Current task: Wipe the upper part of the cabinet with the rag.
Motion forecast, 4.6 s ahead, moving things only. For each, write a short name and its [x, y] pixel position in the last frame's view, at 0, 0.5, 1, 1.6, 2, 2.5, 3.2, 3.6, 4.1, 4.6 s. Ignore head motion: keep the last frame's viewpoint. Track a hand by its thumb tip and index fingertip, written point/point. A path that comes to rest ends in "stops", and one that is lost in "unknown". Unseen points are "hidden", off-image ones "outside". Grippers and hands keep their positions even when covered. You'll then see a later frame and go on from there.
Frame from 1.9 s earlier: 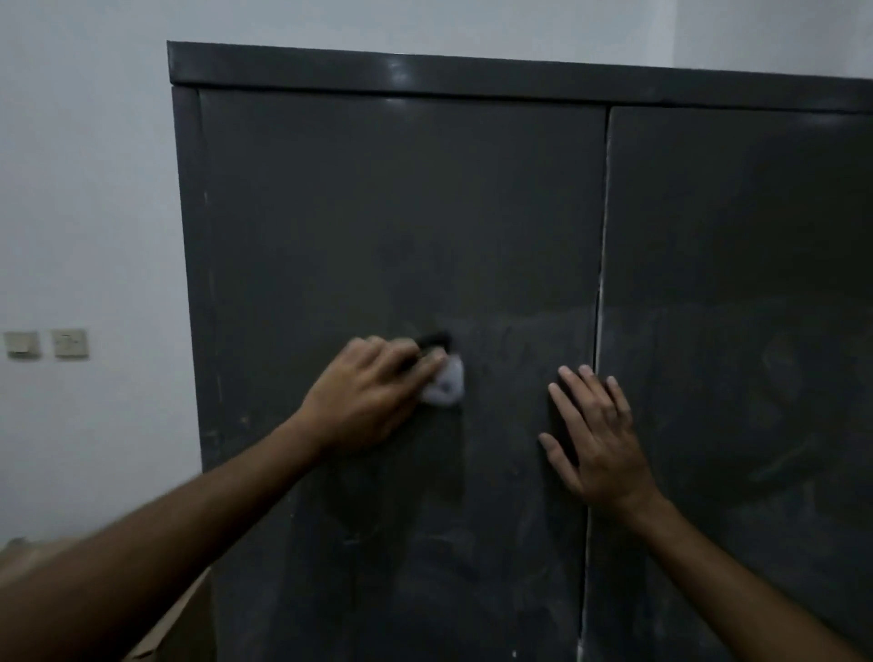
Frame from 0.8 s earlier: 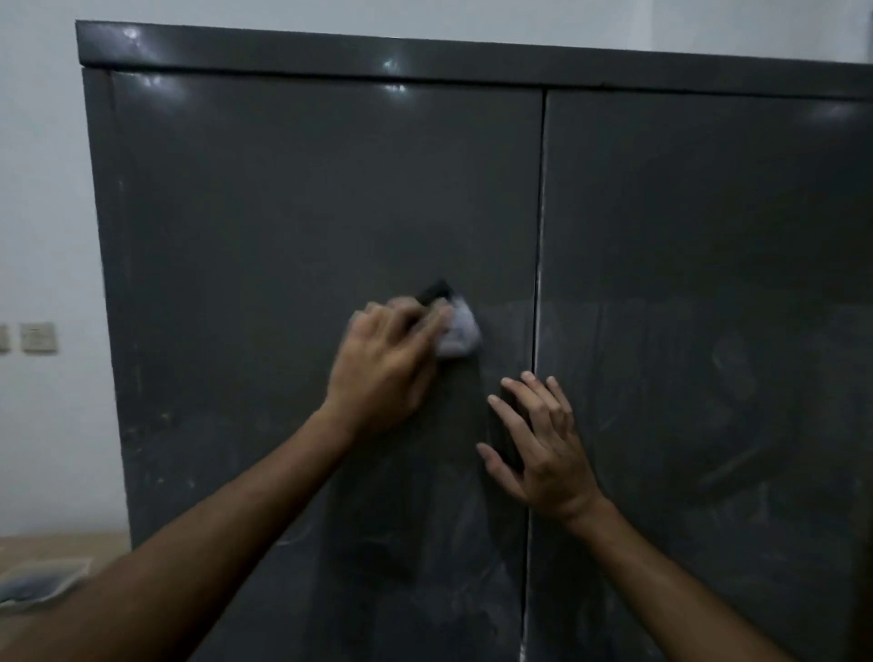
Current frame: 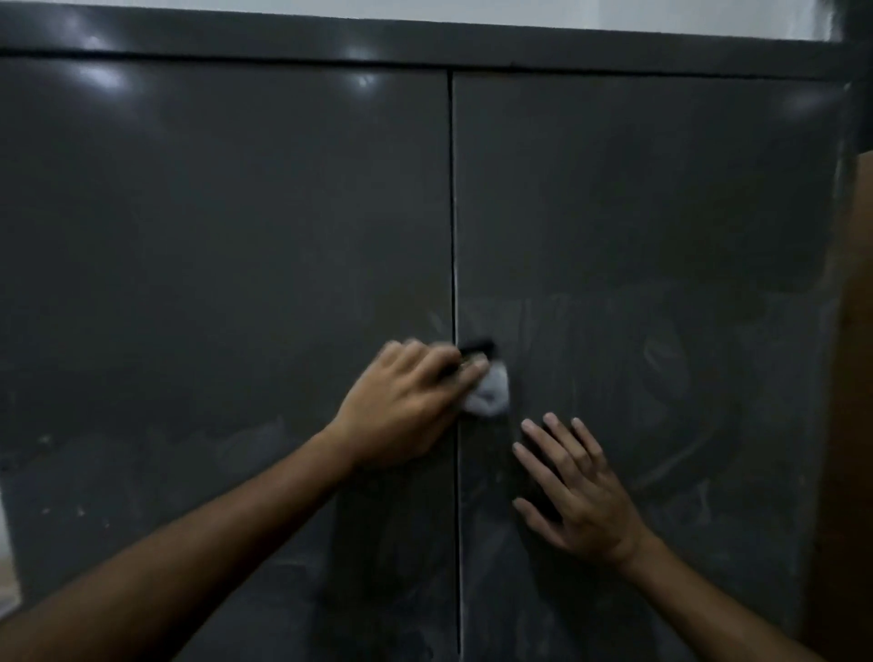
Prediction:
grey rag with black trim: [480, 379] [485, 346] [490, 275] [590, 356] [610, 319] [636, 295] [694, 324] [717, 304] [787, 317] [836, 355]
left hand: [458, 389]/[473, 343] [465, 351]/[479, 311] [485, 297]/[475, 250] [570, 369]/[586, 324] [592, 340]/[603, 292] [626, 323]/[623, 274] [675, 343]/[683, 297] [701, 328]/[703, 281] [768, 341]/[772, 292] [802, 365]/[830, 323]
right hand: [515, 490]/[518, 438] [593, 498]/[589, 450] [602, 500]/[597, 457] [620, 493]/[609, 454] [639, 493]/[635, 449] [694, 476]/[705, 427] [740, 486]/[742, 435] [735, 487]/[743, 439] stops

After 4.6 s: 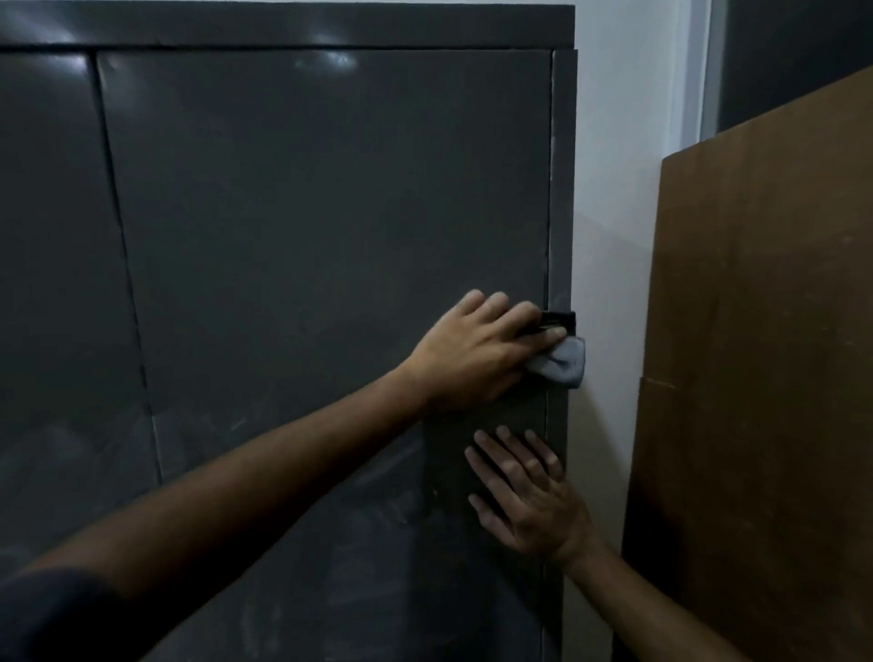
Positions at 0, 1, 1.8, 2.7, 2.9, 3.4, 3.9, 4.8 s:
grey rag with black trim: [557, 351] [560, 259] [551, 330] [538, 383] [555, 409] [544, 458] [537, 424] [498, 484]
left hand: [525, 361]/[553, 316] [538, 291]/[549, 241] [525, 348]/[546, 303] [512, 393]/[532, 353] [533, 424]/[555, 381] [517, 456]/[544, 423] [513, 440]/[526, 394] [474, 491]/[501, 452]
right hand: [472, 489]/[472, 441] [474, 489]/[472, 441] [474, 488]/[472, 442] [481, 494]/[477, 457] [488, 507]/[479, 472] [515, 582]/[528, 588] [489, 607]/[507, 603] [480, 620]/[502, 566]

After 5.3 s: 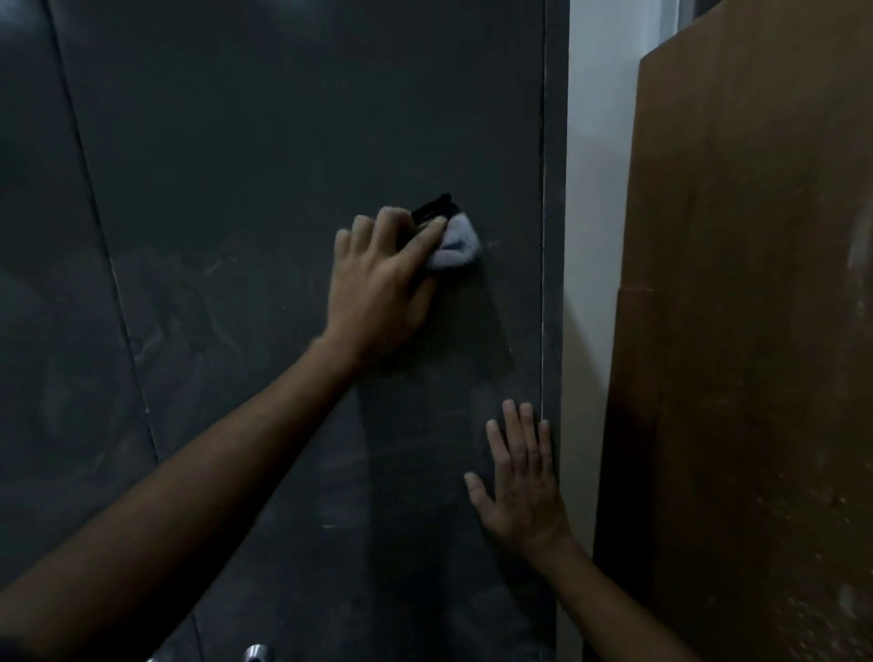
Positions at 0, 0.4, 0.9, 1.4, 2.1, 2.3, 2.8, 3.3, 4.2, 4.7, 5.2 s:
grey rag with black trim: [447, 235] [534, 238] [442, 349] [347, 289] [262, 328] [192, 267] [202, 332] [157, 308] outside outside outside
left hand: [432, 263]/[429, 212] [513, 271]/[516, 220] [418, 359]/[443, 320] [326, 308]/[337, 262] [235, 343]/[260, 296] [175, 292]/[177, 242] [175, 349]/[199, 301] [132, 323]/[147, 272] outside outside outside
right hand: [470, 465]/[494, 416] [466, 463]/[492, 415] [469, 463]/[494, 416] [465, 459]/[493, 414] [276, 468]/[272, 427] [273, 466]/[267, 423] [257, 470]/[267, 428] stops

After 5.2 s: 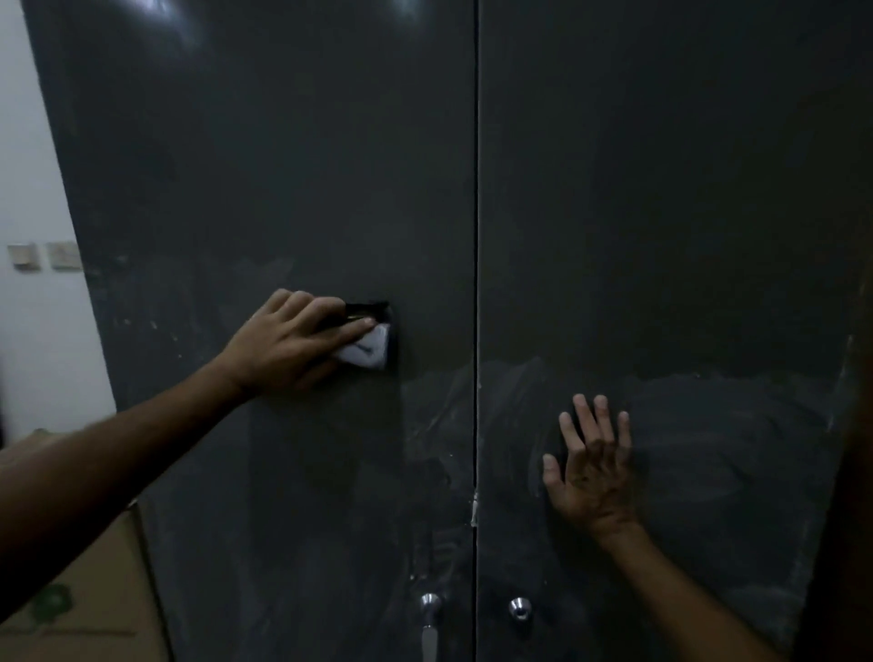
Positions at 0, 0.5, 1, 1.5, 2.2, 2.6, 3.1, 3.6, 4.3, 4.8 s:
grey rag with black trim: [364, 337] [301, 269] [271, 278] [286, 318] [278, 328] [234, 321] [114, 260] [60, 206] [135, 343] [156, 377]
left hand: [346, 346]/[366, 310] [291, 292]/[286, 247] [272, 305]/[250, 264] [273, 338]/[273, 293] [263, 346]/[263, 303] [220, 341]/[216, 297] [123, 287]/[88, 243] [92, 229]/[45, 197] [151, 362]/[113, 331] [161, 401]/[141, 363]
right hand: [547, 449]/[566, 409] [548, 447]/[567, 409] [548, 448]/[567, 410] [376, 438]/[367, 407] [344, 452]/[324, 427] [343, 455]/[323, 431] stops

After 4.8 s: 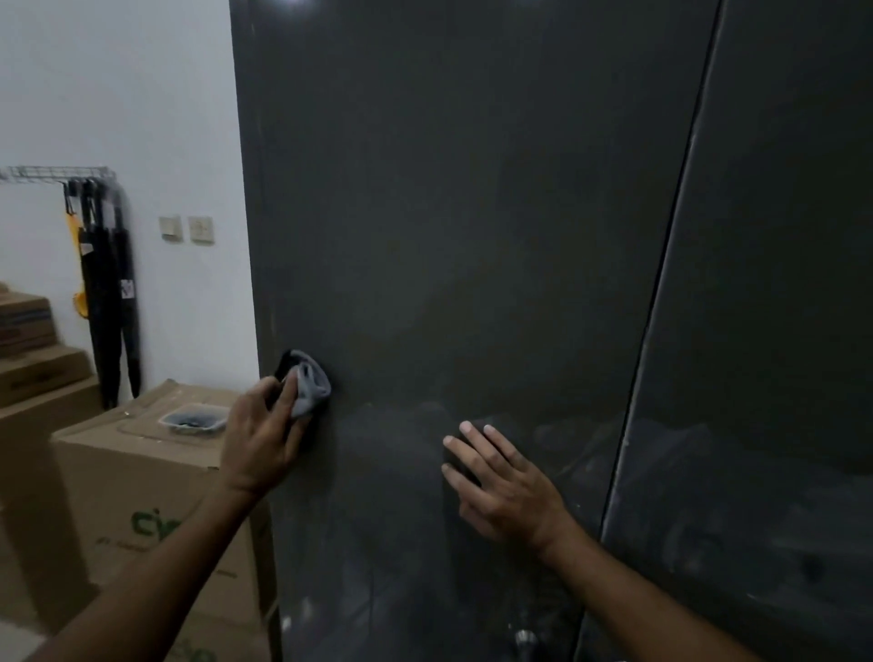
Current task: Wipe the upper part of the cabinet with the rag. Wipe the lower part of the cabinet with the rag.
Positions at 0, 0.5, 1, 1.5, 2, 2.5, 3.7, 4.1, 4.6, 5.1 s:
grey rag with black trim: [303, 382] [340, 398] [305, 398] [295, 418] [351, 427] [412, 389] [536, 400] [595, 417] [611, 427] [707, 494]
left hand: [306, 406]/[291, 367] [324, 419]/[333, 375] [280, 438]/[308, 382] [299, 328]/[318, 308] [308, 322]/[327, 305] [317, 343]/[345, 316] [382, 355]/[417, 320] [390, 366]/[422, 316] stops
right hand: [465, 491]/[448, 463] [451, 480]/[440, 452] [307, 404]/[291, 376] [304, 418]/[299, 397] [344, 445]/[364, 423] [394, 393]/[406, 414] [513, 396]/[520, 416] [559, 411]/[573, 438] [573, 431]/[582, 460] [678, 487]/[680, 511]

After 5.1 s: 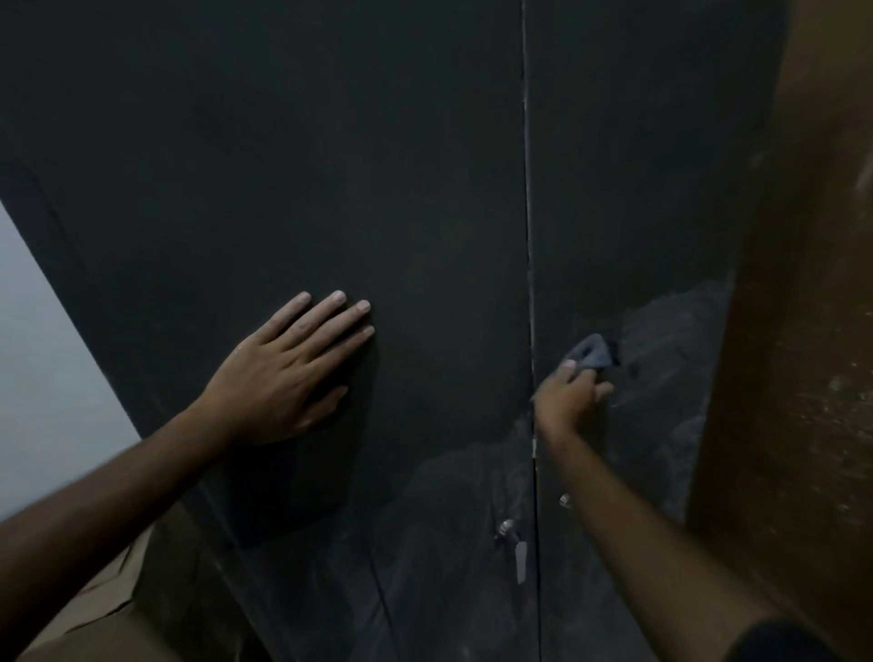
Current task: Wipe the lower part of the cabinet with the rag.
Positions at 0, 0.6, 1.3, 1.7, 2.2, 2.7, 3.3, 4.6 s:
grey rag with black trim: [589, 356] [598, 318] [674, 301] [686, 299] [689, 288] [691, 308] [719, 273] [716, 341]
left hand: [345, 382]/[362, 318] [483, 353]/[495, 305] [541, 333]/[551, 286] [538, 335]/[551, 288] [542, 332]/[557, 284] [557, 335]/[557, 288] [611, 399]/[597, 366] [607, 442]/[591, 404]
right hand: [575, 361]/[576, 376] [583, 334]/[582, 347] [655, 310]/[657, 319] [670, 305]/[676, 312] [679, 303]/[675, 308] [681, 322]/[675, 331] [710, 296]/[709, 296] [716, 356]/[722, 338]

